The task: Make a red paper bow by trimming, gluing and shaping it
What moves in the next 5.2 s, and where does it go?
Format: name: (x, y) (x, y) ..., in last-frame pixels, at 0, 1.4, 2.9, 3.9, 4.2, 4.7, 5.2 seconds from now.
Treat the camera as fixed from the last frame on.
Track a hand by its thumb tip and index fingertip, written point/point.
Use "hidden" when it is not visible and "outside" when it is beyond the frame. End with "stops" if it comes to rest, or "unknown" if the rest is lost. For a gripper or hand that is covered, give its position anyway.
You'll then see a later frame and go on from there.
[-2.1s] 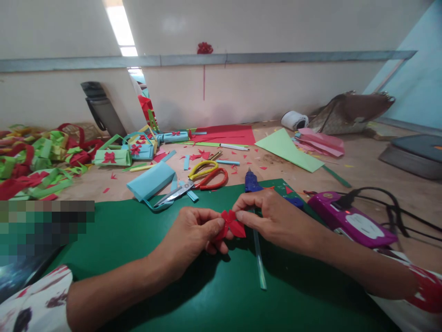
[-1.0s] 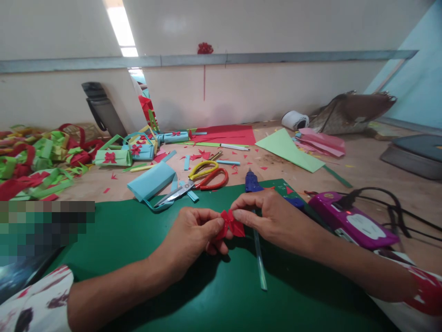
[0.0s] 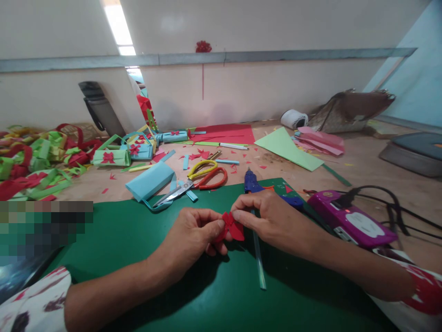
left hand: (230, 221)/(231, 235) (235, 224)/(230, 229) (230, 218)/(230, 231) (231, 222)/(231, 235) (230, 221)/(228, 236) (225, 213)/(226, 225) (224, 212)/(224, 224)
right hand: (238, 214)/(236, 231) (232, 219)/(232, 230) (232, 215)/(238, 226) (231, 223)/(229, 223) (231, 223)/(230, 222) (242, 206)/(240, 211) (236, 232)/(232, 235)

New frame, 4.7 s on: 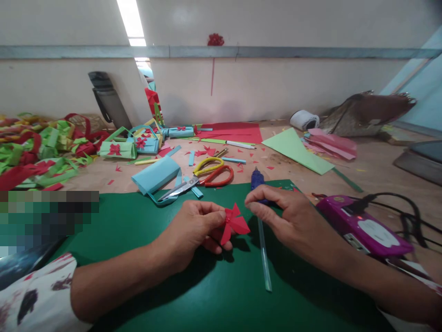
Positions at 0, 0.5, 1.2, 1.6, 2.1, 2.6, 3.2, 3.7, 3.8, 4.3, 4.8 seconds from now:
red paper bow: (233, 223) (231, 221) (230, 221) (231, 218) (234, 213) (234, 216) stops
left hand: (233, 212)/(232, 224) (232, 211)/(232, 223) (234, 208)/(232, 218) (229, 203)/(234, 222) (238, 218)/(235, 225) (236, 216)/(236, 225) (237, 216)/(237, 225) (239, 219)/(239, 228) stops
right hand: (250, 206)/(248, 211) (244, 232)/(240, 235) (243, 224)/(239, 230) (244, 220)/(242, 226) (245, 217)/(243, 224) (248, 216)/(244, 221) (243, 221)/(244, 222) (241, 224)/(243, 225) (241, 224)/(243, 225) (238, 219)/(244, 222) (238, 223)/(242, 228)

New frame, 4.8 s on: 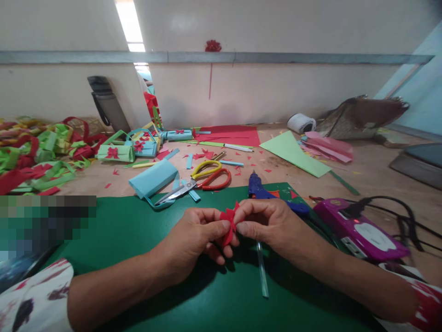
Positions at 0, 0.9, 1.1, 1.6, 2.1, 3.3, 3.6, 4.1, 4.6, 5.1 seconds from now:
left hand: (235, 224)/(235, 234) (237, 226)/(237, 235) (237, 227)/(237, 236) (237, 230)/(237, 238) (239, 225)/(235, 237) (238, 227)/(235, 235) (238, 226)/(235, 233) (241, 227)/(232, 235) (240, 230)/(233, 235) (241, 232)/(234, 237)
right hand: (234, 227)/(238, 232) (234, 230)/(234, 233) (235, 233)/(234, 234) (237, 228)/(243, 239) (237, 232)/(232, 237) (241, 228)/(243, 240) stops

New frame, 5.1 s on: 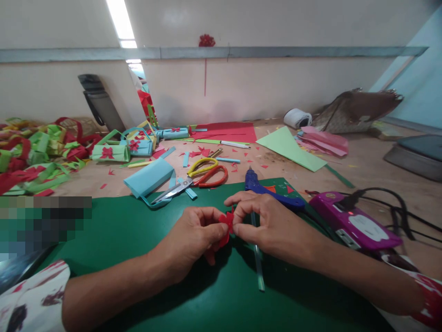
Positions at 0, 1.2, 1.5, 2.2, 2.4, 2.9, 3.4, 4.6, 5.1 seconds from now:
red paper bow: (227, 223) (226, 224) (227, 225) (224, 225) (224, 226) (226, 227) (229, 231) (224, 212) (225, 211)
left hand: (237, 227)/(230, 232) (235, 227)/(228, 235) (234, 231)/(231, 235) (231, 231)/(226, 237) (232, 227)/(225, 236) (235, 229)/(230, 238) (234, 225)/(234, 237) (226, 211)/(228, 225) (232, 214)/(233, 229)
right hand: (237, 226)/(239, 238) (237, 225)/(242, 239) (237, 224)/(242, 238) (232, 223)/(239, 240) (230, 219)/(237, 238) (236, 221)/(243, 236) (236, 220)/(240, 234) (237, 220)/(231, 228) (234, 218)/(231, 226)

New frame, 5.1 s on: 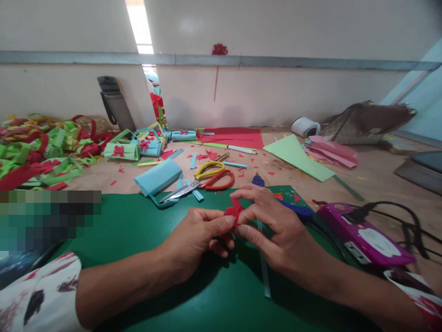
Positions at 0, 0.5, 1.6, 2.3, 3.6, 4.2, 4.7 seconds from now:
right hand: (243, 222)/(240, 230) (243, 220)/(243, 228) (241, 219)/(243, 230) (243, 221)/(247, 233) (242, 223)/(246, 235) (244, 207)/(245, 222) (241, 209)/(236, 198)

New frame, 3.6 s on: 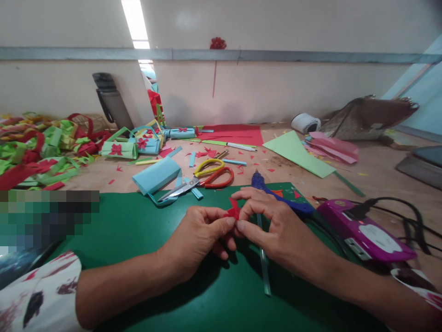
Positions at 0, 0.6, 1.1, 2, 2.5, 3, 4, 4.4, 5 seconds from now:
red paper bow: (234, 212) (233, 215) (235, 220) (240, 218) (241, 218) (240, 217) (238, 220) stops
left hand: (239, 217)/(241, 233) (236, 220)/(237, 231) (238, 224)/(236, 235) (241, 226)/(236, 237) (243, 224)/(237, 239) (245, 225)/(240, 233) (245, 222)/(238, 230) (241, 225)/(235, 230) (247, 228)/(239, 233)
right hand: (241, 220)/(245, 232) (243, 204)/(244, 220) (240, 206)/(236, 195) (240, 225)/(228, 202) (240, 224)/(230, 203) (243, 222)/(232, 201) (242, 216)/(234, 198) (241, 218)/(231, 202) (243, 218)/(236, 199)

